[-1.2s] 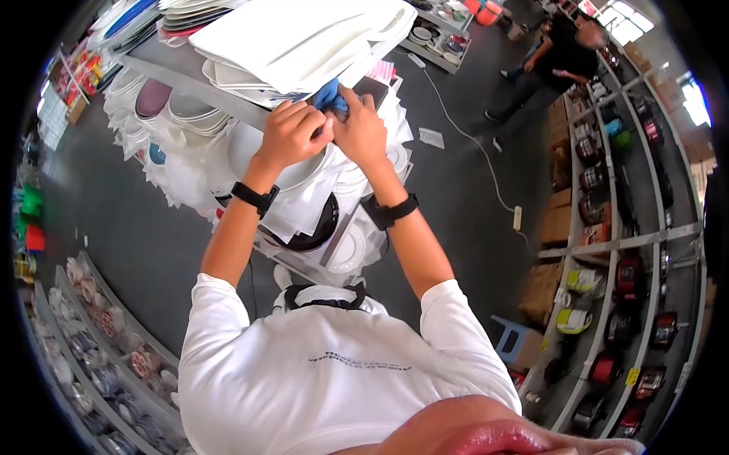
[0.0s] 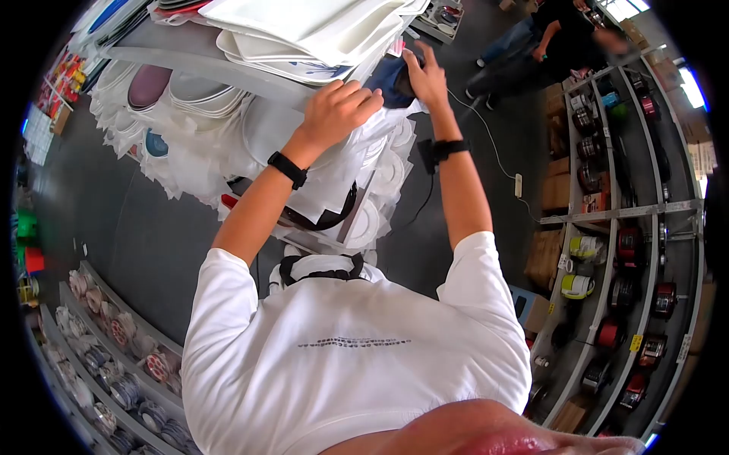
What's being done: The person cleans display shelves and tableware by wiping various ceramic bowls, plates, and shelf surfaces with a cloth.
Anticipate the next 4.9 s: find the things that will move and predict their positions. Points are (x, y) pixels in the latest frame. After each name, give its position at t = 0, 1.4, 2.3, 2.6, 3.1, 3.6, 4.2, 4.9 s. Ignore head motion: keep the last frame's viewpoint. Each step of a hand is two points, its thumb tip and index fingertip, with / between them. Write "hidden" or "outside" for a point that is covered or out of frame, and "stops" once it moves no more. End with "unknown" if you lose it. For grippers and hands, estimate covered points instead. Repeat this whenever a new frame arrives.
blue and gray cleaning cloth: (392, 80) (443, 120) (392, 60) (392, 58) (391, 91) (393, 89) (467, 154) (513, 292)
left hand: (372, 99)/(371, 101) (375, 95)/(366, 106) (371, 90)/(362, 107) (367, 84)/(362, 105) (357, 77)/(358, 96) (354, 77)/(356, 97) (411, 119)/(408, 123) (506, 286)/(511, 282)
right hand: (402, 56)/(414, 43) (454, 85)/(457, 79) (391, 58)/(394, 44) (385, 67)/(387, 55) (398, 69)/(398, 55) (387, 74)/(388, 60) (483, 153)/(478, 144) (522, 294)/(529, 294)

